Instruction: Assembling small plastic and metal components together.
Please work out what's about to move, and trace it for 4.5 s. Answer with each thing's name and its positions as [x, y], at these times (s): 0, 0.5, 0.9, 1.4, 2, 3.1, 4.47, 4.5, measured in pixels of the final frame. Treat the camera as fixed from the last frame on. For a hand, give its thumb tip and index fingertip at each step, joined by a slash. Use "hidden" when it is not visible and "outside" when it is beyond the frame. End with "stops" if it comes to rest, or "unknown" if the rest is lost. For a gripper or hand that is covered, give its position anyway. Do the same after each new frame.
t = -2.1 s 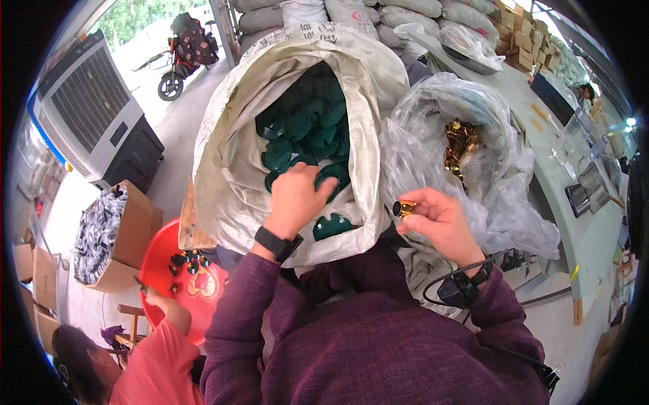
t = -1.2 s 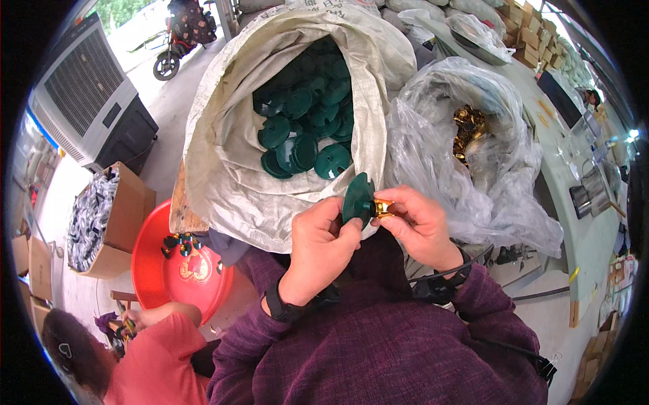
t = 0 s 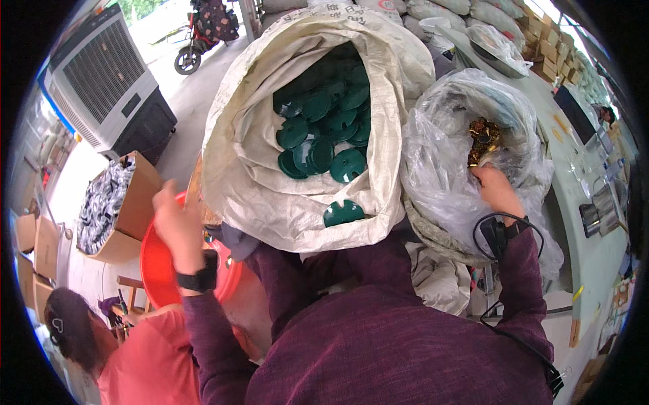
green plastic disc: [344, 214] [354, 209] [327, 209] [386, 209] [388, 220] hidden hidden hidden
gold metal cap: hidden hidden [491, 152] [409, 219] [399, 228] hidden hidden hidden
green plastic disc: [348, 165] [348, 165] [348, 165] [348, 165] [348, 165] [353, 156] [381, 204] [382, 206]
left hand: [187, 193]/[177, 182] [352, 218]/[344, 199] [327, 203]/[316, 206] [387, 227]/[379, 224] [372, 245]/[383, 227] [350, 170]/[348, 149] [378, 217]/[376, 219] [382, 223]/[378, 226]
right hand: [482, 182]/[475, 176] [481, 168]/[481, 168] [492, 161]/[497, 150] [407, 232]/[405, 209] [391, 236]/[385, 231] [474, 169]/[471, 164] [419, 225]/[413, 202] [412, 230]/[406, 206]

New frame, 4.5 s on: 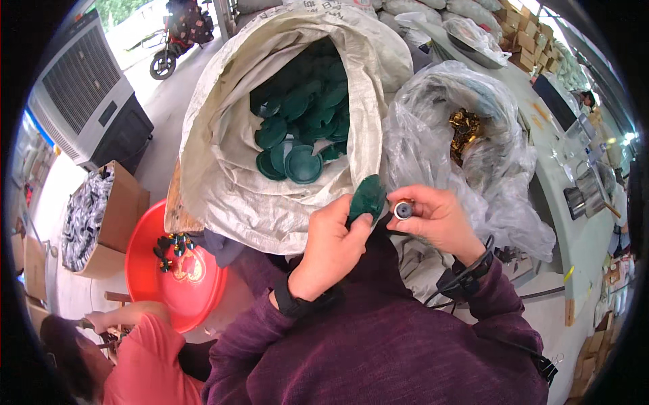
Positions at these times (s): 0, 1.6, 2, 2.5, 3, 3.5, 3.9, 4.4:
green plastic disc: [367, 201] [153, 202] hidden hidden hidden hidden hidden hidden
gold metal cap: [404, 210] [163, 207] hidden hidden hidden hidden hidden hidden
green plastic disc: hidden hidden hidden hidden [289, 157] [380, 191] [378, 203] [342, 202]
gold metal cap: hidden hidden hidden hidden hidden [422, 195] [402, 209] hidden
left hand: [368, 219]/[363, 221] [151, 203]/[139, 200] [292, 181]/[287, 160] [314, 172]/[308, 161] [303, 176]/[298, 173] [382, 210]/[385, 202] [384, 225]/[379, 221] [353, 219]/[354, 215]
right hand: [399, 224]/[390, 200] [463, 154]/[463, 152] [453, 159]/[448, 153] [455, 157]/[450, 158] [461, 166]/[459, 161] [421, 210]/[418, 187] [401, 223]/[400, 199] [370, 230]/[376, 217]

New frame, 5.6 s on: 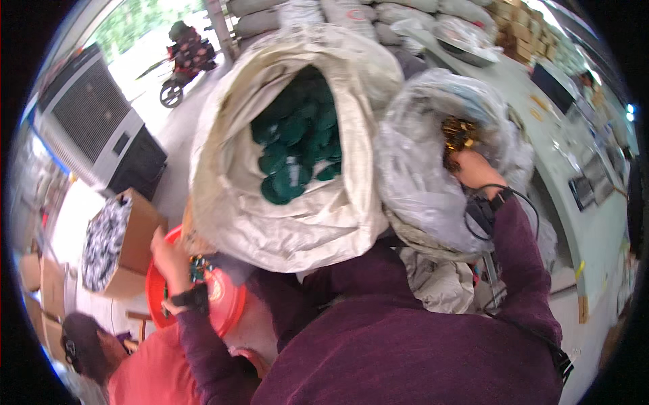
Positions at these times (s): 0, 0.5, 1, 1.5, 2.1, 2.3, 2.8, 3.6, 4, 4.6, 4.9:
green plastic disc: hidden [293, 175] [279, 158] [220, 128] [351, 195] [353, 201] [358, 212] [171, 247] hidden hidden hidden
gold metal cap: hidden hidden hidden [478, 138] [378, 198] [378, 203] [375, 212] hidden hidden hidden hidden
left hand: [174, 240]/[160, 228] [299, 187]/[286, 177] [295, 178]/[286, 170] [208, 129]/[216, 121] [351, 208]/[351, 199] [359, 217]/[356, 213] [360, 231]/[355, 227] [164, 240]/[158, 244] [228, 197]/[221, 181] [281, 190]/[271, 181] [279, 195]/[268, 185]
right hand: [456, 172]/[452, 163] [459, 172]/[452, 167] [469, 155]/[463, 142] [477, 144]/[474, 131] [381, 211]/[374, 188] [378, 215]/[373, 193] [372, 222]/[369, 216] [447, 167]/[445, 165] [446, 175]/[446, 176] [451, 173]/[447, 169] [455, 170]/[452, 162]

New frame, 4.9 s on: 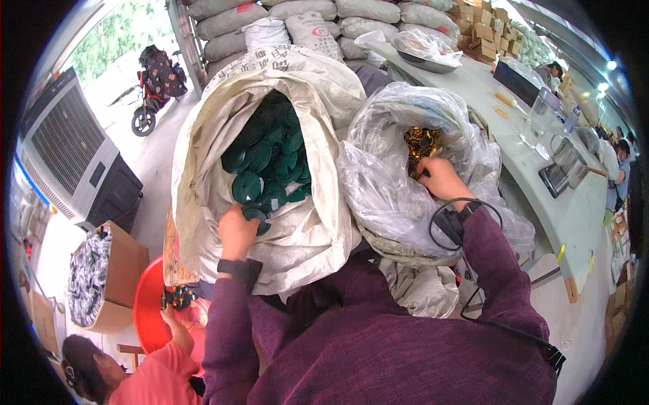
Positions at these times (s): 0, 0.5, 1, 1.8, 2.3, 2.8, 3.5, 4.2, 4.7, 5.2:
green plastic disc: [255, 220] [269, 219] [322, 231] [301, 251] [326, 240] [312, 243] [295, 258] [305, 262] [306, 258] [249, 264]
gold metal cap: [421, 172] [404, 187] [343, 232] [324, 248] [338, 248] [316, 254] [312, 255] [313, 262] [317, 261] [265, 262]
left hand: [254, 220]/[242, 211] [266, 221]/[266, 214] [318, 231]/[319, 221] [306, 261]/[308, 249] [329, 252]/[320, 247] [317, 256]/[310, 250] [300, 271]/[301, 261] [311, 281]/[303, 269] [315, 275]/[307, 268] [252, 282]/[243, 263]
right hand: [423, 178]/[420, 170] [404, 190]/[401, 185] [340, 241]/[334, 225] [327, 258]/[317, 240] [332, 254]/[326, 239] [313, 259]/[304, 248] [313, 265]/[306, 251] [313, 265]/[316, 264] [320, 271]/[316, 252] [320, 253]/[315, 244]

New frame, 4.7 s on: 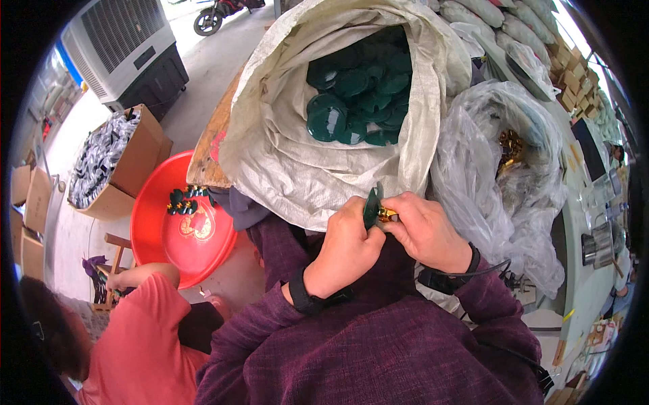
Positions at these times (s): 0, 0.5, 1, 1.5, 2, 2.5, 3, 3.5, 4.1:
green plastic disc: [372, 207] [301, 189] hidden hidden hidden hidden hidden hidden hidden
gold metal cap: [387, 215] [320, 194] hidden hidden hidden hidden hidden hidden hidden
green plastic disc: hidden hidden hidden [322, 107] [325, 139] [329, 148] [311, 144] [411, 202] [399, 208]
gold metal cap: hidden hidden hidden hidden hidden hidden [514, 170] [431, 214] [416, 218]
left hand: [373, 228]/[368, 217] [297, 210]/[295, 185] [208, 153]/[197, 133] [328, 131]/[323, 106] [324, 149]/[318, 144] [328, 159]/[321, 160] [315, 151]/[309, 151] [409, 216]/[406, 213] [397, 224]/[392, 218]
right hand: [386, 226]/[391, 204] [399, 208]/[394, 195] [491, 178]/[489, 173] [484, 183]/[480, 176] [484, 189]/[481, 186] [494, 179]/[490, 175] [515, 176]/[512, 164] [433, 210]/[427, 206] [429, 219]/[421, 210]

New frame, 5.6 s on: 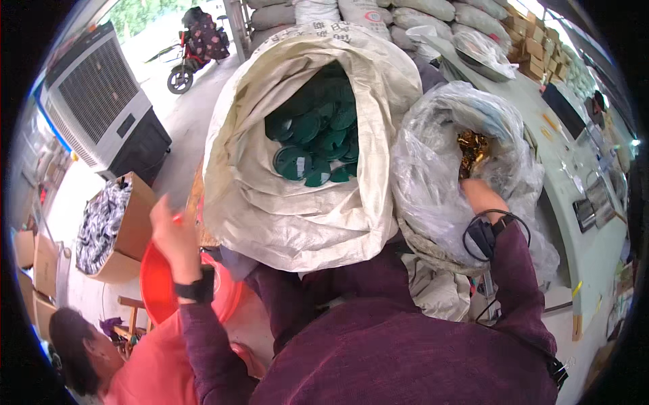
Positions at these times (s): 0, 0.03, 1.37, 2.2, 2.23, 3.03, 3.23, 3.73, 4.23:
green plastic disc: hidden hidden [288, 184] [341, 225] [340, 225] [349, 241] [352, 239] [263, 225] hidden
gold metal cap: hidden hidden [475, 170] [376, 234] [374, 234] [363, 244] [364, 247] [280, 232] hidden
left hand: [180, 215]/[166, 201] [196, 208]/[185, 192] [291, 191]/[287, 191] [343, 230]/[348, 223] [341, 231]/[345, 223] [349, 259]/[346, 248] [351, 264]/[349, 252] [266, 240]/[258, 223] [201, 202]/[190, 179]
right hand: [467, 191]/[463, 187] [467, 192]/[463, 188] [470, 179]/[474, 171] [374, 246]/[370, 226] [374, 246]/[370, 226] [367, 256]/[363, 236] [365, 258]/[363, 244] [381, 229]/[379, 220] [461, 165]/[459, 146]

